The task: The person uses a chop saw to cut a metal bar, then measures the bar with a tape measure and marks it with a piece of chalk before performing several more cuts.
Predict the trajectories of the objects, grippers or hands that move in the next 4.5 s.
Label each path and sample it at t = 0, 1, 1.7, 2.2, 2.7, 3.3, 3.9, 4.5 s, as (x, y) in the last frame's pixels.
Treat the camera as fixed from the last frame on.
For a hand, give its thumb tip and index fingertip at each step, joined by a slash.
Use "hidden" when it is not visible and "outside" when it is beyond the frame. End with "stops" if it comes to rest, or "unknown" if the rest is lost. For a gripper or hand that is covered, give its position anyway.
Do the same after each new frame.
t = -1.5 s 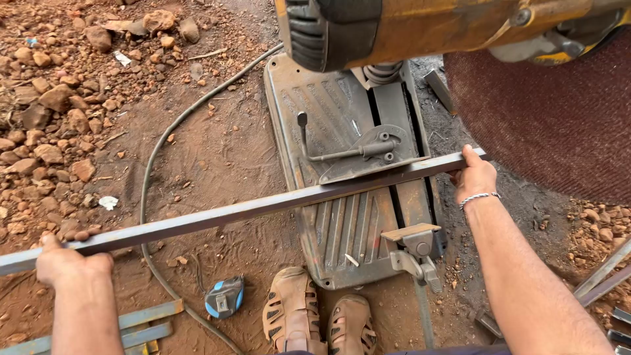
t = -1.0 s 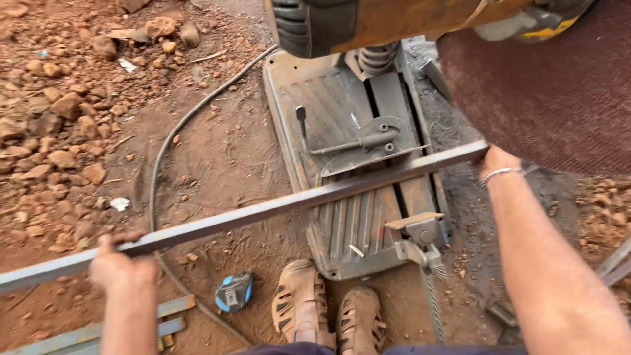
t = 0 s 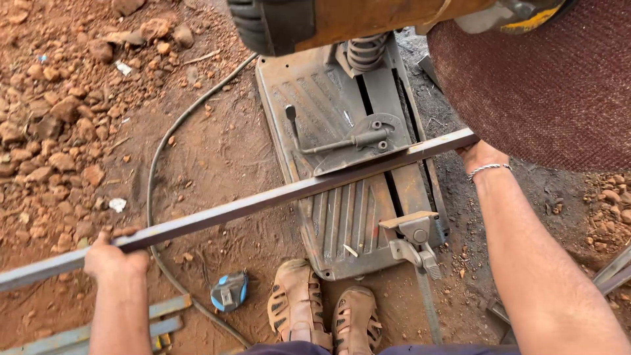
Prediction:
long square metal bar: (246, 206) (253, 209) (254, 202) (251, 210) (324, 185) (236, 239) (240, 233) (239, 230)
yellow chop saw: (419, 22) (419, 22) (419, 22) (419, 22) (407, 64) (439, 81) (430, 87) (432, 64)
left hand: (99, 237)/(107, 235) (107, 243)/(111, 243) (109, 232)/(114, 235) (331, 201)/(290, 192) (344, 194)/(311, 184) (327, 182)/(320, 175) (301, 173)/(315, 163) (307, 172)/(316, 160)
right hand: (492, 117)/(477, 122) (485, 117)/(487, 116) (503, 104)/(496, 108) outside outside (490, 245)/(498, 248) (465, 264)/(501, 248) (469, 204)/(487, 211)

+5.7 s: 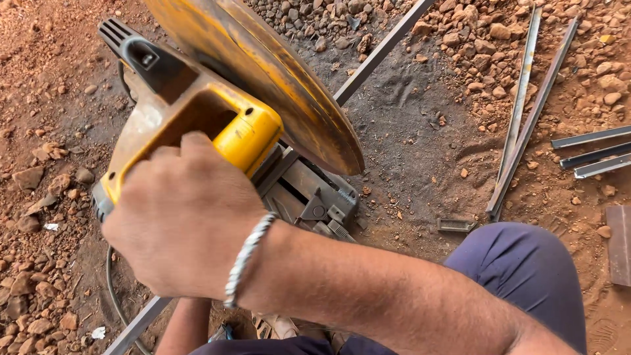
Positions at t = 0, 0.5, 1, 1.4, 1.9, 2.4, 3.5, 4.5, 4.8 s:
long square metal bar: (150, 312) (153, 298) (155, 297) (155, 295) (151, 306) (146, 301) stops
yellow chop saw: (227, 89) (228, 112) (234, 112) (236, 111) (207, 81) (225, 115) (231, 116) stops
left hand: (191, 226)/(200, 214) (196, 223)/(205, 212) (193, 222)/(204, 213) (201, 228)/(212, 220) (196, 218)/(198, 214) (198, 225)/(202, 223) (205, 229)/(208, 229) stops
right hand: (140, 232)/(168, 223) (170, 254)/(194, 241) (168, 255)/(195, 235) (173, 253)/(201, 236) (75, 205)/(114, 213) (158, 253)/(187, 244) stops

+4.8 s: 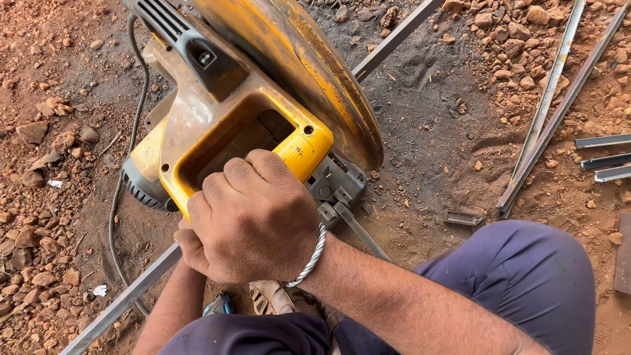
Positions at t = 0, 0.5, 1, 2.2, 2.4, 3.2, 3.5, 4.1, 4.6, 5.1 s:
long square metal bar: (158, 268) (158, 269) (159, 270) (163, 265) (162, 265) (161, 267) (161, 268) (164, 264) (175, 260) (180, 252)
yellow chop saw: (253, 92) (253, 95) (254, 97) (256, 96) (255, 96) (256, 99) (257, 102) (263, 107) (238, 72) (212, 37)
left hand: (219, 202)/(221, 205) (218, 199)/(221, 203) (217, 199)/(221, 203) (217, 201)/(219, 208) (218, 204)/(218, 211) (224, 209)/(218, 216) (223, 208)/(218, 214) (235, 211)/(218, 206) (248, 209)/(222, 220) (166, 268)/(150, 280)
right hand: (187, 225)/(220, 218) (178, 226)/(218, 221) (177, 227)/(219, 224) (181, 221)/(226, 222) (180, 223)/(223, 222) (188, 235)/(224, 222) (192, 238)/(226, 221) (207, 245)/(238, 231) unknown

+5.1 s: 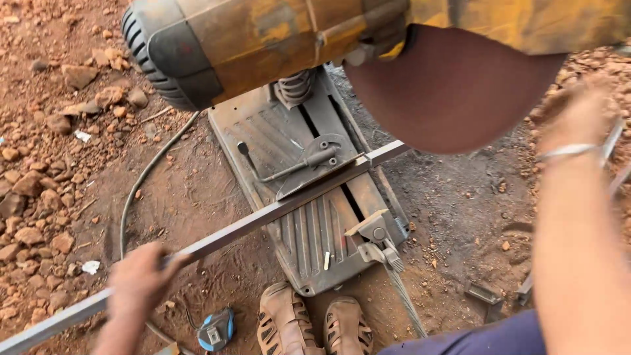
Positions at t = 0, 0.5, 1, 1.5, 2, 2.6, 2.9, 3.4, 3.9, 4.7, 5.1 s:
long square metal bar: (207, 246) (220, 242) (213, 254) (227, 247) (226, 258) (245, 244) stops
short cut piece of metal bar: (392, 150) (449, 193) (593, 188) stops
blue and black tape measure: (216, 330) (216, 330) (216, 330) (216, 330) (216, 330) (232, 325) (270, 302) (252, 298) (247, 272) (215, 249) (216, 249)
small white chalk stick: (326, 260) (326, 260) (326, 260) (326, 260) hidden hidden hidden hidden hidden hidden (429, 159)
left hand: (188, 258)/(165, 264) (97, 305)/(74, 321) (275, 225)/(239, 205) (176, 277)/(148, 289) (226, 278)/(196, 264) (233, 326)/(229, 299) (273, 307)/(272, 280) (253, 315)/(257, 269) (257, 278)/(255, 257) (228, 254)/(219, 233) (228, 254)/(223, 234)
right hand: (531, 81)/(501, 78) (465, 160)/(475, 167) (476, 177)/(487, 174) (325, 280)/(313, 265) (327, 291)/(319, 284) (281, 313)/(280, 310) (281, 298)/(282, 293) (396, 216)/(389, 215) (402, 181)/(398, 186) (435, 130)/(435, 137) (429, 140)/(429, 151)

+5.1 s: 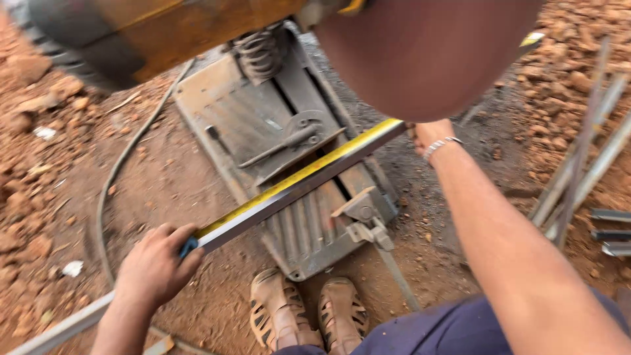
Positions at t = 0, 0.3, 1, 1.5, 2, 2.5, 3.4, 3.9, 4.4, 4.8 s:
small white chalk stick: (414, 133) (393, 150) (274, 207) stops
left hand: (200, 251)/(195, 230) (190, 257)/(187, 239) (182, 252)/(185, 256) (187, 253)/(186, 257) stops
right hand: (411, 112)/(412, 125) (392, 148)/(385, 141) (279, 212)/(280, 203) stops

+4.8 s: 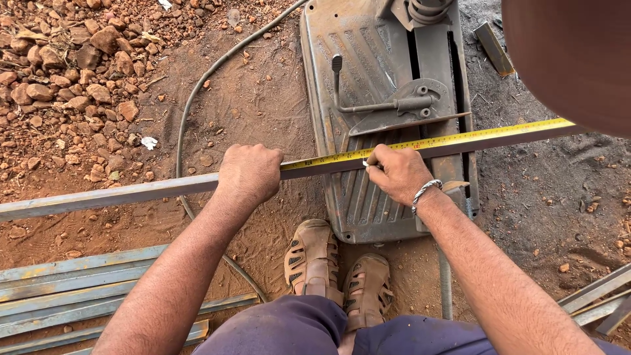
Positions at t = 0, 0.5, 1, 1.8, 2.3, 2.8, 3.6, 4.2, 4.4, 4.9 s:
long square metal bar: (289, 173) (289, 173) (289, 173) (289, 173) (280, 154) (280, 145) (280, 146) (269, 152) (271, 149) (279, 151)
blue and black tape measure: (273, 168) (274, 205) (255, 244) (241, 247) stops
small white chalk stick: (366, 164) hidden hidden (361, 221) stops
left hand: (271, 172)/(268, 171) (282, 214)/(279, 209) (284, 252)/(270, 247) (247, 208)/(218, 188) (232, 176)/(197, 177) (301, 150)/(262, 152) (262, 156)/(221, 162) (259, 161)/(220, 164) (270, 157)/(235, 155) (355, 152)/(320, 144)
right hand: (370, 167)/(375, 163) (482, 139)/(487, 136) (433, 201)/(441, 198) (408, 195)/(410, 196) (516, 119)/(506, 128) (535, 111)/(526, 111) (557, 69)/(542, 76) (544, 97)/(527, 105) (540, 96)/(527, 101) outside

